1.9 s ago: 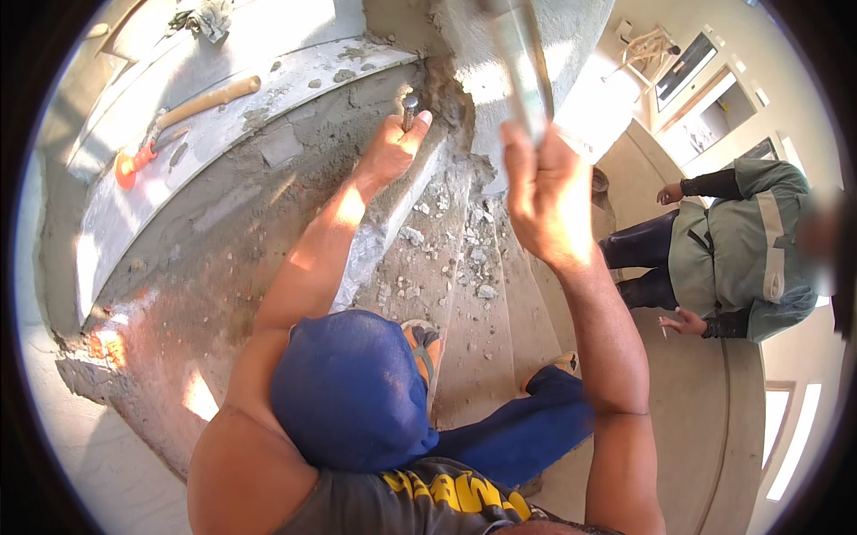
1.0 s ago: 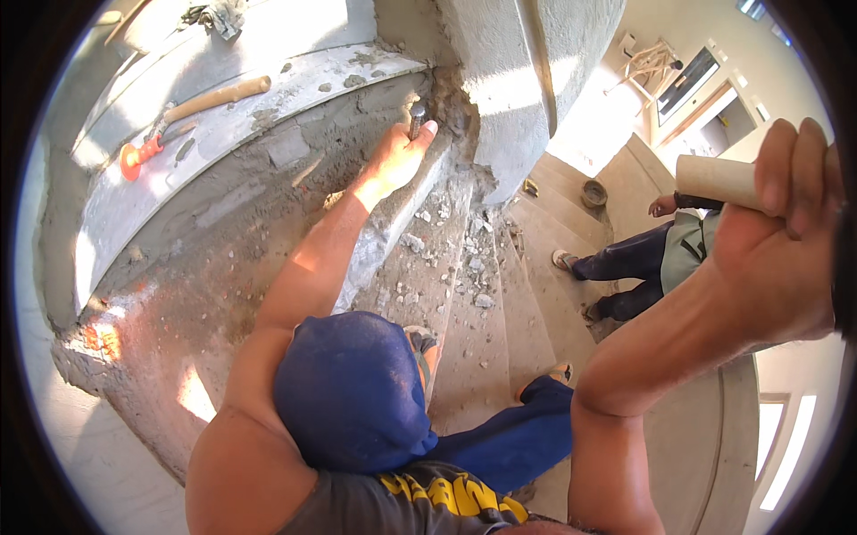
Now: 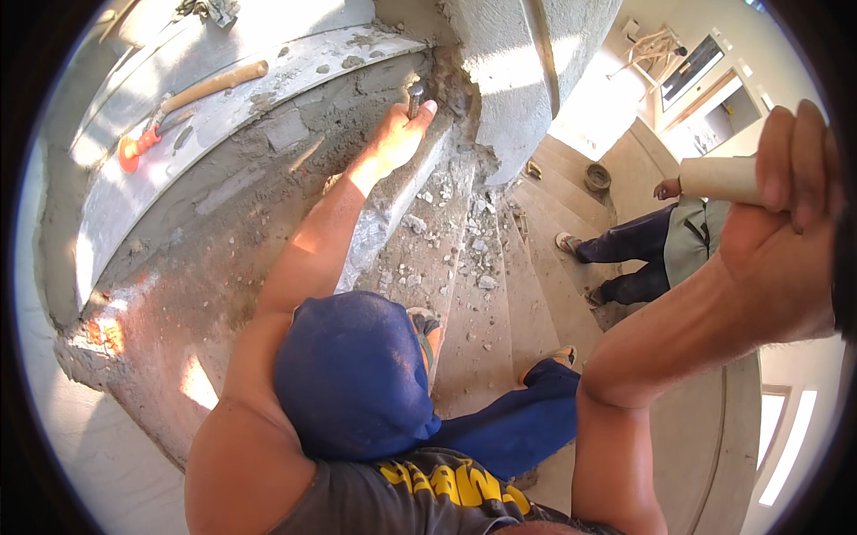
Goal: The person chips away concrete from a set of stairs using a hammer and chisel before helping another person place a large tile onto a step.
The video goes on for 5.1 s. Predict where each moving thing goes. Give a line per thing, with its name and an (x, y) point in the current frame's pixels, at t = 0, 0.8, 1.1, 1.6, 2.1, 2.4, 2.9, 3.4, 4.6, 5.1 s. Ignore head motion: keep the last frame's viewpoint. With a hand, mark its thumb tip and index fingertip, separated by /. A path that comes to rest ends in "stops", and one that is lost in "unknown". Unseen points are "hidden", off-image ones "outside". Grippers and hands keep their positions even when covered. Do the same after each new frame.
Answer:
claw hammer with white handle: (743, 181) (481, 111) (555, 212) (580, 276) (534, 214) (453, 193) (501, 213) (412, 192) (406, 184) (386, 187)
steel chisel: (414, 104) (410, 108) (413, 101) (393, 125) (394, 120) (384, 122) (378, 123) (365, 112) (345, 144) (333, 155)
left hand: (433, 105)/(412, 135) (427, 106)/(410, 135) (437, 99)/(420, 125) (412, 106)/(402, 139) (413, 80)/(400, 119) (393, 73)/(385, 111) (376, 74)/(368, 108) (355, 74)/(360, 99) (317, 110)/(331, 131) (303, 133)/(307, 148)

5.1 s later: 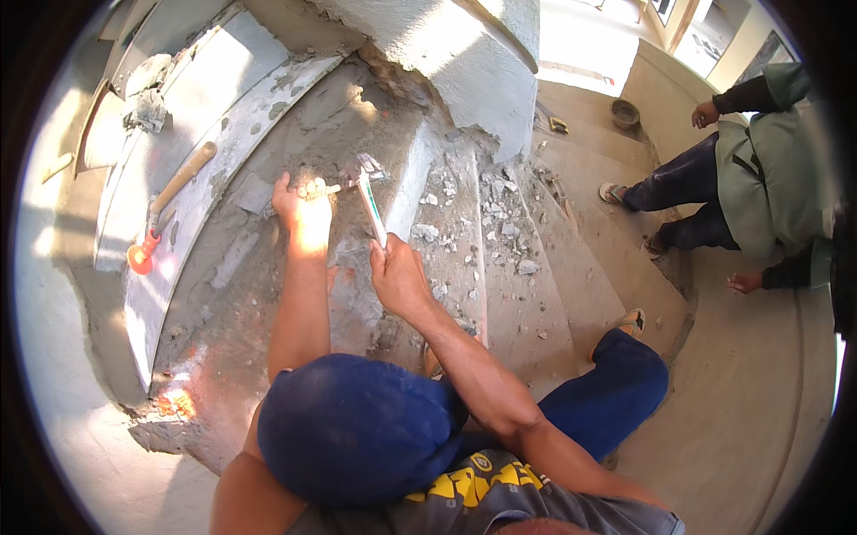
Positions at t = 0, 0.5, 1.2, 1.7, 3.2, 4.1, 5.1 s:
claw hammer with white handle: (372, 211) (464, 221) (625, 11) outside hidden (338, 121) (349, 112)
steel chisel: (321, 190) (323, 171) (330, 143) (346, 137) (336, 141) (347, 128) (347, 131)
left hand: (285, 180)/(292, 194) (296, 131)/(303, 174) (338, 115)/(343, 159) (360, 117)/(358, 160) (349, 123)/(349, 166) (356, 106)/(359, 148) (358, 112)/(359, 153)
right hand: (379, 249)/(384, 258) (452, 254)/(451, 271) (604, 149)/(515, 197) (293, 43)/(398, 120) outside/(369, 68) (387, 160)/(446, 179) (393, 146)/(449, 154)

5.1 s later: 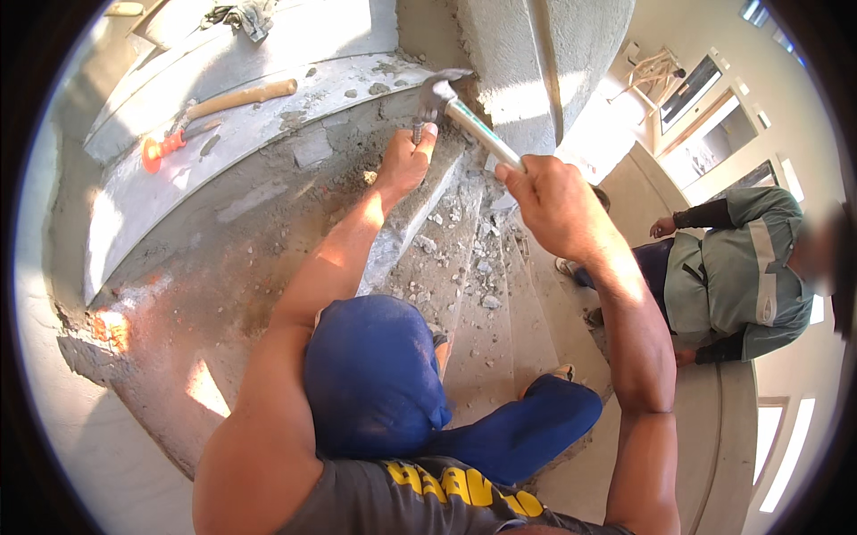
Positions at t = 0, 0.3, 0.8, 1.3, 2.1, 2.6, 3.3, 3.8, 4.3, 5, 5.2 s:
claw hammer with white handle: (477, 128) (684, 152) (682, 152) (716, 145) (585, 267) (562, 287) (523, 288) (522, 284) (522, 288) (512, 287) (512, 286)
steel chisel: (418, 135) (419, 138) (427, 138) (421, 137) (500, 162) (498, 279) (391, 157) (371, 155) (389, 158) (377, 165) (395, 152)
left hand: (434, 125)/(418, 156) (437, 127)/(419, 157) (446, 131)/(428, 158) (439, 131)/(420, 156) (512, 163)/(491, 184) (525, 269)/(497, 280) (369, 111)/(371, 144) (345, 112)/(347, 137) (375, 117)/(374, 147) (348, 129)/(351, 157) (385, 111)/(379, 140)
right hand: (503, 165)/(523, 185) (727, 59)/(688, 99) (793, 100)/(723, 118) (799, 102)/(757, 81) (572, 289)/(557, 311) (553, 302)/(542, 321) (518, 307)/(509, 328) (516, 303)/(508, 321) (515, 306)/(507, 328) (506, 306)/(498, 326) (506, 304)/(497, 324)

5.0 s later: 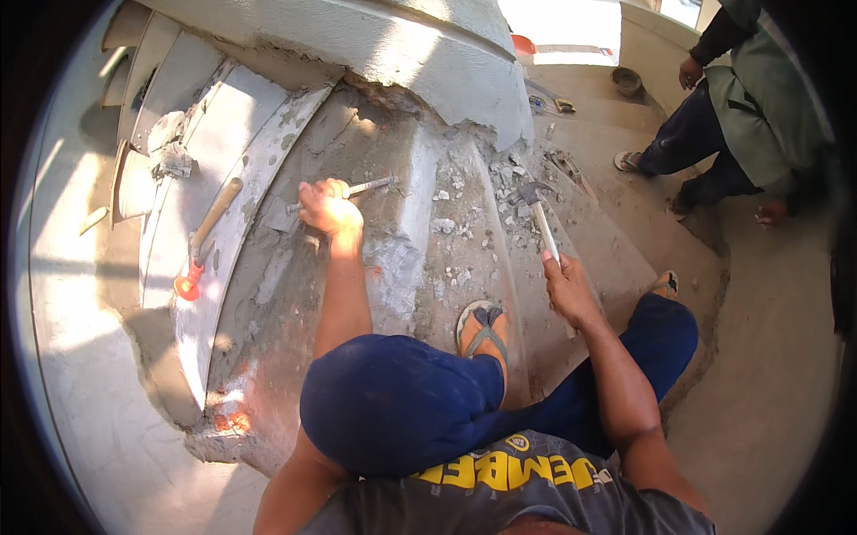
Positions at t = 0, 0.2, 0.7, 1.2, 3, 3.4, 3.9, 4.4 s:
claw hammer with white handle: (544, 229) (543, 228) (542, 230) (530, 232) (330, 83) outside outside (315, 116)
steel chisel: (345, 193) (350, 174) (352, 187) (350, 203) (358, 137) (360, 136) (366, 132) (367, 134)
left hand: (301, 183)/(319, 202) (317, 149)/(327, 175) (315, 169)/(331, 195) (304, 208)/(316, 211) (368, 119)/(369, 149) (373, 122)/(381, 153) stops
right hand: (545, 253)/(549, 277) (545, 250)/(547, 276) (542, 252)/(545, 279) (533, 254)/(540, 278) (371, 127)/(401, 125) (308, 68)/(349, 96) (250, 42)/(316, 81) (200, 29)/(266, 53)

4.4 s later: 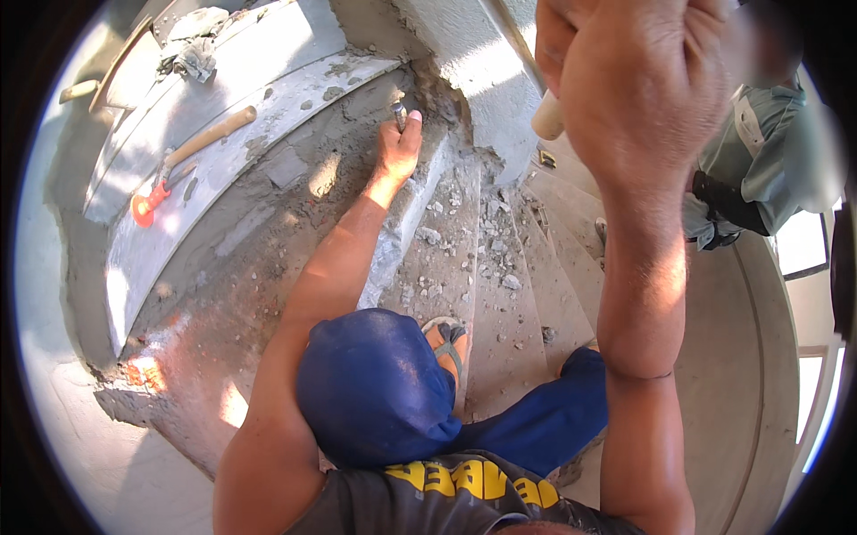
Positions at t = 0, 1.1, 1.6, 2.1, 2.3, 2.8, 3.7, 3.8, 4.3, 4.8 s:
claw hammer with white handle: (552, 114) (527, 122) (551, 87) (585, 60) (442, 98) (441, 104) (673, 118) (613, 170) (582, 252) (596, 258)
steel chisel: (400, 120) (404, 121) (397, 125) (401, 125) (401, 123) (406, 123) (393, 165) (384, 156) (432, 220) (489, 262)
large flat concrete chunk: hidden hidden hidden hidden hidden hidden (467, 212) (467, 212) (463, 218) (521, 291)
left hand: (415, 113)/(410, 146) (419, 114)/(410, 142) (418, 116)/(411, 146) (423, 116)/(415, 147) (417, 116)/(413, 146) (423, 120)/(418, 148) (388, 125)/(381, 159) (380, 120)/(370, 157) (454, 241)/(437, 209) (504, 260)/(489, 262)
right hand: outside/(525, 19) (524, 20)/(532, 66) outside/(568, 15) outside/(583, 7) (477, 124)/(496, 147) (474, 129)/(498, 150) (631, 143)/(594, 151) (581, 211)/(567, 220) (571, 268)/(567, 286) (585, 273)/(580, 291)

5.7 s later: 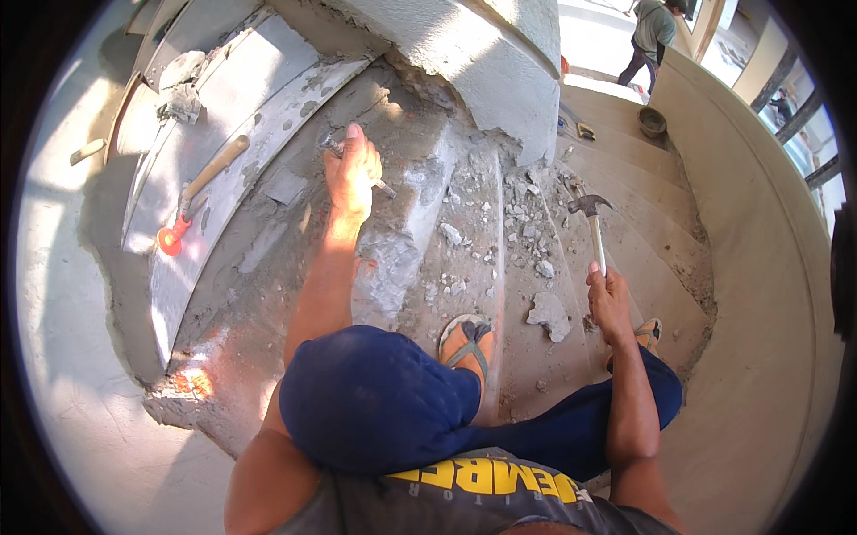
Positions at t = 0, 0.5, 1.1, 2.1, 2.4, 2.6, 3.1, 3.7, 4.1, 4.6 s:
claw hammer with white handle: (596, 241) (518, 210) (349, 156) (292, 104) outside (273, 22) outside (346, 140) hidden (711, 28)
steel chisel: (359, 166) (333, 178) (368, 148) (366, 143) (350, 148) (365, 141) (363, 144) (363, 144) (359, 148) (363, 178)
left hand: (355, 124)/(353, 166) (310, 141)/(326, 170) (384, 131)/(383, 168) (381, 127)/(381, 165) (363, 131)/(368, 166) (377, 126)/(382, 159) (376, 127)/(381, 159) (378, 127)/(379, 163) (375, 130)/(376, 164) (369, 152)/(378, 188)
right hand: (592, 265)/(590, 287) (532, 253)/(524, 271) (383, 178)/(426, 191) (324, 128)/(385, 152) unknown

